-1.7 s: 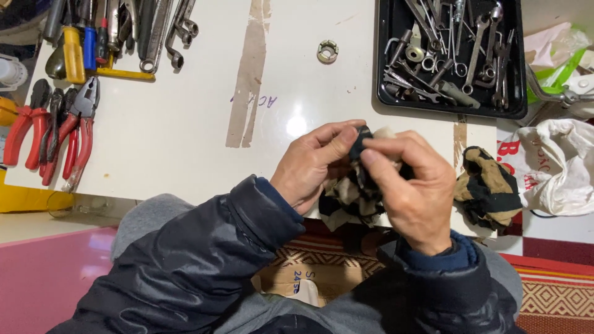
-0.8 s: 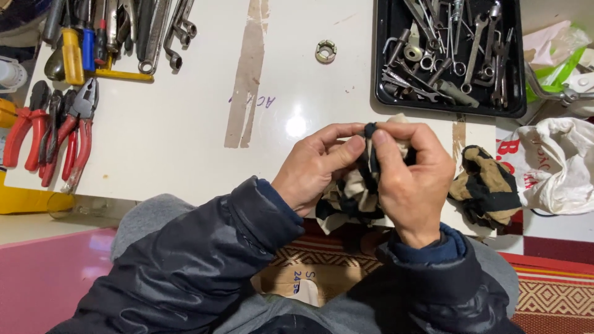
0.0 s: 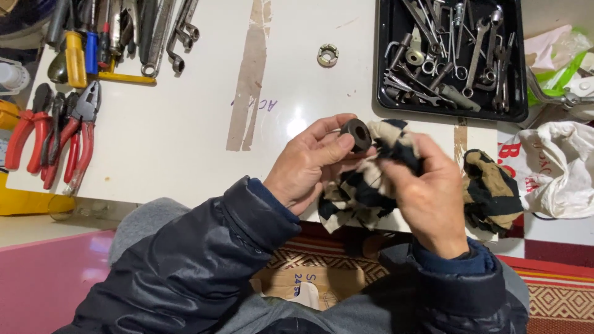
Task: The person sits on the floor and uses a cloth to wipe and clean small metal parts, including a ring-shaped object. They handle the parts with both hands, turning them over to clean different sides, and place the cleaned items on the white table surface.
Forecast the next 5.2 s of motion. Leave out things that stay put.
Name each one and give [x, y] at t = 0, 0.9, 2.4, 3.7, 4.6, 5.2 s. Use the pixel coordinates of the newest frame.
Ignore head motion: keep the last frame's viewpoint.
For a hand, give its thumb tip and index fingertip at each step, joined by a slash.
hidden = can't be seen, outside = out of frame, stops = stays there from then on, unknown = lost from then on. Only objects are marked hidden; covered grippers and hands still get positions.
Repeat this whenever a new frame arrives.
black and beige striped cloth: [371, 176] [367, 165] [368, 162] [379, 178] [363, 179] [360, 185]
left hand: [350, 142]/[353, 120] [372, 168]/[382, 156] [358, 144]/[376, 147] [363, 134]/[383, 167] [354, 139]/[357, 117] [353, 136]/[354, 114]
right hand: [379, 162]/[380, 127] [387, 137]/[373, 140] [371, 143]/[365, 138] [379, 157]/[386, 140] [372, 155]/[371, 130] [368, 159]/[366, 147]

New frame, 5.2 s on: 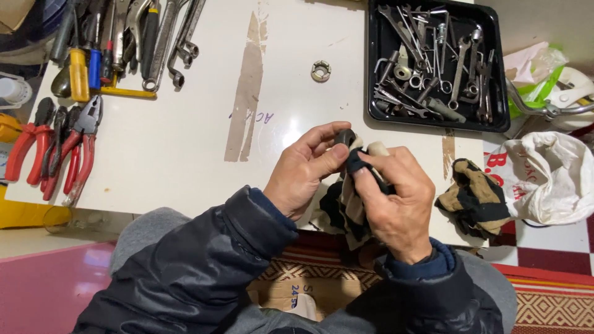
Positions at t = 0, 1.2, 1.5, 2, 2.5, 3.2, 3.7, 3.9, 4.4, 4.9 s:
black and beige striped cloth: [353, 190] [366, 193] [356, 196] [363, 195] [359, 194] [356, 198] [358, 204] [362, 202] [362, 196] [360, 206]
dark notched metal ring: [344, 143] [361, 156] [361, 157] [361, 159] [356, 152] [356, 150] [356, 167] [360, 162] [359, 154] [353, 169]
left hand: [345, 145]/[345, 124] [360, 150]/[369, 140] [351, 148]/[367, 150] [356, 151]/[365, 144] [361, 147]/[365, 133] [347, 141]/[361, 138] [353, 152]/[367, 153] [353, 150]/[366, 147] [358, 154]/[363, 135] [351, 153]/[362, 168]
right hand: [360, 166]/[357, 154] [383, 155]/[379, 149] [369, 168]/[363, 158] [382, 159]/[378, 151] [376, 156]/[370, 152] [370, 173]/[366, 166] [375, 155]/[368, 147] [381, 155]/[376, 147] [379, 155]/[374, 150] [368, 177]/[363, 172]

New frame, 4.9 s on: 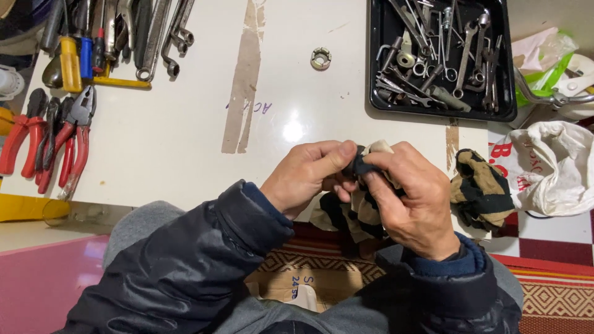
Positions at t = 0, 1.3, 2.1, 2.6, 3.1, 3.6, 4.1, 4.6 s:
black and beige striped cloth: [360, 199] [359, 137] [385, 143] [369, 148] [365, 150] [383, 148] [388, 157] [359, 176]
dark notched metal ring: [354, 161] hidden [362, 168] [360, 175] [359, 165] [358, 155] [356, 163] [353, 156]
left hand: [352, 145]/[363, 160] [343, 119]/[362, 144] [366, 138]/[374, 169] [362, 140]/[373, 179] [357, 129]/[369, 156] [351, 130]/[363, 158] [354, 136]/[364, 164] [354, 140]/[366, 152]
right hand: [368, 170]/[363, 164] [377, 163]/[363, 150] [418, 129]/[417, 127] [372, 146]/[374, 133] [372, 149]/[370, 133] [398, 135]/[387, 133] [414, 130]/[407, 127] [371, 155]/[369, 151]

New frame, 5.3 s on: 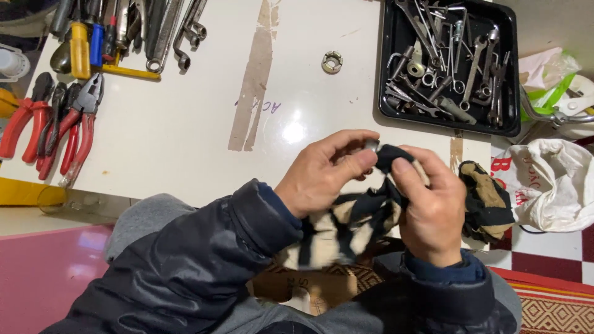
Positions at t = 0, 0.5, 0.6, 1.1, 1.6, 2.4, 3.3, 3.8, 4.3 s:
black and beige striped cloth: [357, 213] [367, 210] [366, 215] [362, 197] [359, 204] [368, 210] [363, 197] [375, 196] [382, 180]
dark notched metal ring: [370, 148] [369, 154] [376, 159] [355, 152] [357, 175] [369, 157] [359, 170] [368, 154] [369, 170]
left hand: [371, 154]/[375, 135] [379, 169]/[378, 135] [383, 173]/[390, 134] [358, 123]/[368, 161] [369, 146]/[362, 151] [378, 165]/[374, 151] [369, 141]/[373, 175] [371, 159]/[381, 147] [375, 179]/[378, 188]
right hand: [400, 162]/[396, 152] [382, 167]/[370, 157] [397, 166]/[385, 155] [383, 162]/[383, 150] [376, 175]/[362, 162] [381, 172]/[371, 163] [382, 165]/[375, 155] [393, 166]/[399, 160] [390, 154]/[389, 145]

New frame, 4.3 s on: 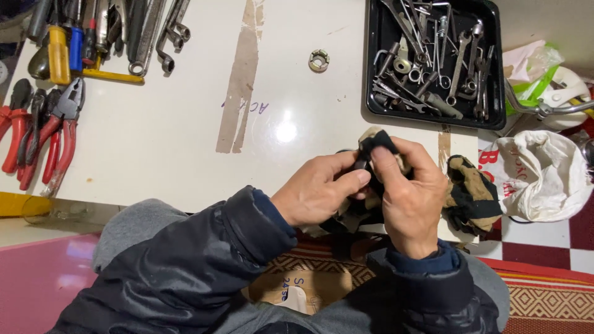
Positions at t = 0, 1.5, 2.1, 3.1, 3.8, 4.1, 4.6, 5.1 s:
black and beige striped cloth: [373, 176] [364, 188] [378, 185] [369, 190] [351, 196] [357, 194] [358, 199] [371, 182]
dark notched metal ring: [360, 167] [352, 157] [365, 163] [350, 154] [345, 149] [355, 148] [358, 160] [361, 169]
left hand: [366, 175]/[369, 185] [348, 149]/[359, 140] [360, 158]/[373, 149] [343, 128]/[363, 134] [333, 120]/[356, 127] [346, 137]/[364, 128] [354, 141]/[368, 150] [362, 143]/[373, 164]
right hand: [380, 150]/[379, 141] [376, 155]/[381, 144] [401, 146]/[402, 140] [388, 149]/[391, 143] [364, 159]/[365, 155] [379, 153]/[379, 148] [375, 155]/[373, 147] [394, 146]/[390, 141]

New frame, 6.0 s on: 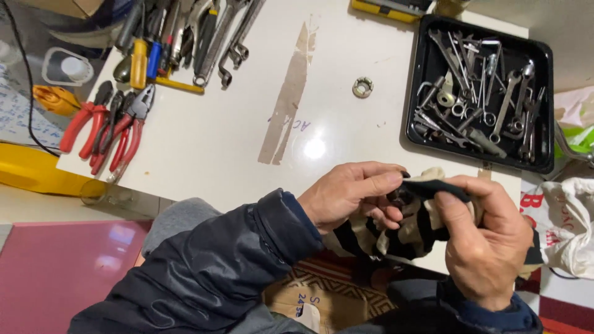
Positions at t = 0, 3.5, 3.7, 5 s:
black and beige striped cloth: [408, 218] [440, 213] [455, 218] [408, 180]
dark notched metal ring: [401, 193] outside stops
silver notched metal ring: [362, 87] [366, 88] [362, 92] [400, 159]
left hand: [397, 179]/[411, 177] [375, 111]/[369, 80] [372, 102]/[366, 85] [398, 161]/[399, 177]
right hand: [445, 192]/[448, 184] [518, 207]/[523, 204] [533, 213]/[535, 210] [437, 136]/[416, 154]

